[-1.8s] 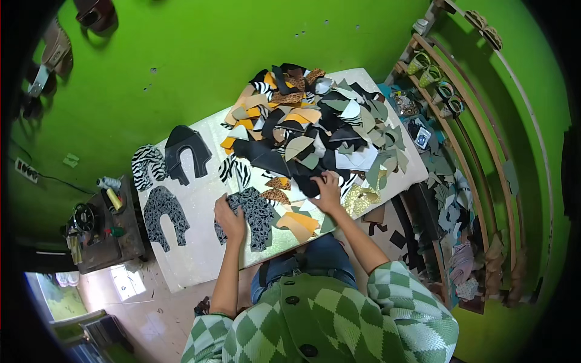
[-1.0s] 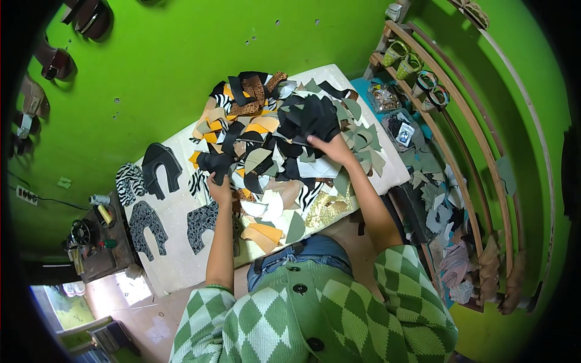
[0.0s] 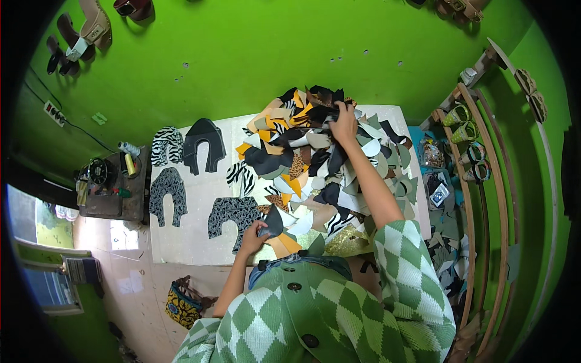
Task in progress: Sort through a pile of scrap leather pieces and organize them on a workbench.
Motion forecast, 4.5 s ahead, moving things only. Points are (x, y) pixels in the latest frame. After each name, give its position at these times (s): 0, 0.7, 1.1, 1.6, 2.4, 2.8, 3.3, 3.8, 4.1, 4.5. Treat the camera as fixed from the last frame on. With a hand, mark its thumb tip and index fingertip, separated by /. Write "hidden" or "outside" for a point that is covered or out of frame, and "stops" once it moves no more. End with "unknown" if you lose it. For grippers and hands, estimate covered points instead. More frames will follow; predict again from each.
small black leather toe cap: (272, 222) (274, 222) (273, 220) (272, 217) (233, 222) stops
heap of mixed leather scraps: (322, 163) (324, 160) (321, 160) (318, 156) (316, 155) (320, 153) (344, 158) (341, 158) (334, 158) (336, 155)
bunch of green, black and white scraps: hidden hidden hidden hidden hidden hidden (363, 147) (363, 147) (359, 141) (361, 117)
left hand: (268, 236)/(265, 228) (270, 237)/(267, 228) (270, 235)/(267, 227) (273, 232)/(269, 225) (252, 233)/(232, 224) (278, 220)/(258, 206) (301, 179)/(293, 161) (288, 184)/(284, 169) (276, 185)/(272, 178) (267, 196)/(261, 190)
right hand: (333, 124)/(338, 105) (315, 150)/(314, 151) (292, 191)/(274, 185) (315, 147)/(315, 145) (340, 140)/(340, 133) (363, 169)/(380, 156) (300, 166)/(303, 152) (376, 157)/(388, 144) (358, 158)/(365, 147) (365, 130)/(368, 123)

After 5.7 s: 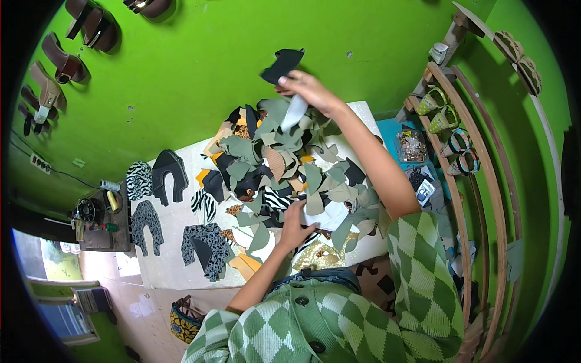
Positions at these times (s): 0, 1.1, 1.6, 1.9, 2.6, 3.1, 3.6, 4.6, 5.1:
black leather shoe side panel: hidden (322, 164) (306, 195) (268, 193) (202, 254) (206, 258) stops
black leather shoe side panel: hidden hidden hidden hidden hidden hidden hidden (245, 199) (212, 247)
left hand: (315, 224)/(305, 202) (265, 202)/(263, 192) (306, 197)/(296, 180) (263, 195)/(252, 187) (216, 243)/(199, 237) (257, 222)/(257, 218) (290, 227)/(295, 207) (233, 218)/(231, 217) (220, 259)/(222, 250)
right hand: (280, 82)/(278, 79) (334, 160)/(331, 153) (326, 176)/(319, 176) (362, 157)/(353, 157) (332, 206)/(329, 188) (345, 196)/(343, 193) (357, 170)/(355, 165) (371, 167)/(367, 164) (354, 176)/(351, 172)

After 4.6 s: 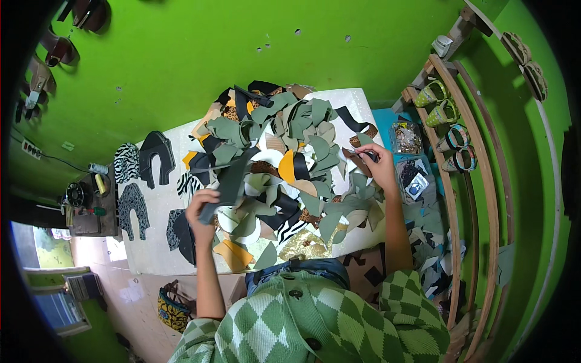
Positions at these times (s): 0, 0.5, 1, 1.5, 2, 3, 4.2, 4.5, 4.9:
black leather shoe side panel: (229, 184) (196, 233) stops
left hand: (216, 204)/(215, 202) (205, 245)/(207, 236) (270, 216)/(265, 207) (260, 209)/(256, 202) (245, 210)/(243, 206) (258, 188)/(239, 184) (250, 90)/(247, 95) (245, 121)/(242, 107) (200, 191)/(194, 182)
right hand: (363, 156)/(359, 152) (345, 164)/(342, 160) (295, 222)/(291, 217) (322, 203)/(330, 186) (339, 175)/(342, 157) (353, 163)/(374, 144) (344, 183)/(347, 173) (329, 196)/(339, 168) (268, 178)/(244, 168)

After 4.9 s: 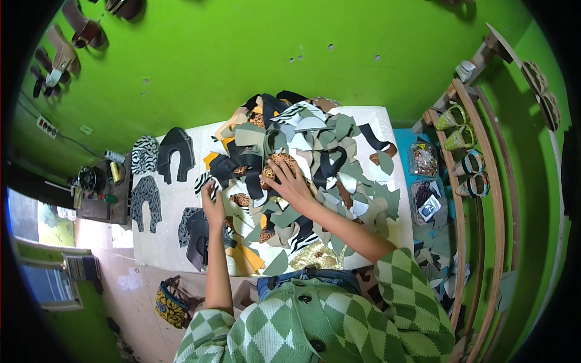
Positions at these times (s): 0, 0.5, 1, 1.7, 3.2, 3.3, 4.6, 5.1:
heap of mixed leather scraps: (300, 172) (291, 172) (293, 170) (293, 170) (281, 166) (279, 166) (289, 160) (272, 169)
bunch of black and gold scraps: (272, 168) (271, 150) (340, 81) (300, 83) hidden hidden hidden hidden
left hand: (218, 192)/(213, 183) (214, 216)/(209, 207) (229, 212)/(226, 203) (229, 223)/(228, 217) (209, 247)/(194, 242) stops
right hand: (287, 187)/(265, 175) (301, 138)/(295, 138) (358, 98)/(362, 88) (321, 85)/(328, 74) (340, 174)/(336, 175) (343, 178)/(335, 178) (330, 185)/(330, 185) (262, 239)/(252, 219)

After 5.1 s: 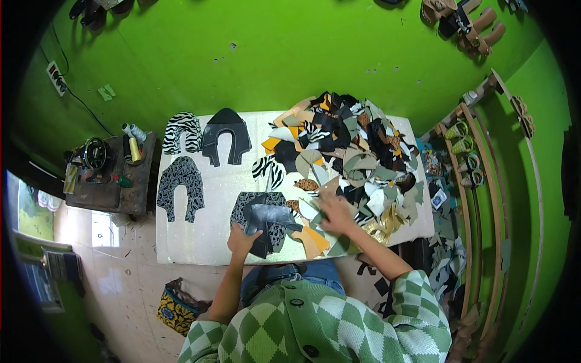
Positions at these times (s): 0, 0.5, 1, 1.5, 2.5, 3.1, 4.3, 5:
small black leather toe cap: hidden hidden hidden hidden hidden (256, 210) (267, 195) (267, 195)
black leather shoe side panel: (256, 232) (256, 234) (254, 234) (251, 233) (250, 231) (231, 235) (257, 225) (258, 224)
black leather shoe side panel: (272, 214) (272, 214) (272, 214) (272, 214) (267, 212) (260, 229) (284, 216) (285, 216)
tan and orange leather pieces: (310, 241) (310, 241) (311, 232) (349, 210) hidden hidden hidden hidden
left hand: (261, 235)/(240, 230) (259, 234)/(240, 229) (253, 232)/(238, 227) (252, 231)/(238, 226) (241, 231)/(240, 225) (214, 230)/(218, 226) (253, 206)/(251, 204) (254, 205)/(250, 203)
right hand: (324, 221)/(317, 202) (350, 212)/(344, 203) (316, 245)/(313, 231) (362, 212)/(367, 203) (281, 210)/(278, 198) (268, 229)/(258, 219) (277, 202)/(278, 193) (287, 199)/(286, 193)

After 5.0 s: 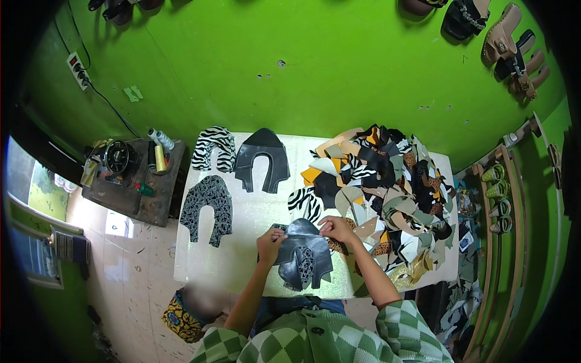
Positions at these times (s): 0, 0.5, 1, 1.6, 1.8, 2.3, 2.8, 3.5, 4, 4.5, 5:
left hand: (286, 237)/(282, 234) (286, 238)/(281, 235) (286, 238)/(282, 235) (293, 240)/(291, 235) (293, 240)/(290, 234) (291, 238)/(291, 232) (291, 237)/(289, 235) (291, 237)/(286, 232) (296, 239)/(293, 233) stops
right hand: (321, 234)/(320, 227) (320, 241)/(320, 231) (318, 240)/(320, 235) (316, 242)/(319, 235) (316, 240)/(319, 237) (313, 239)/(316, 236) (312, 235)/(316, 234) (312, 233)/(314, 229) (312, 237)/(325, 232) (304, 236)/(312, 231) (321, 241)/(321, 236)

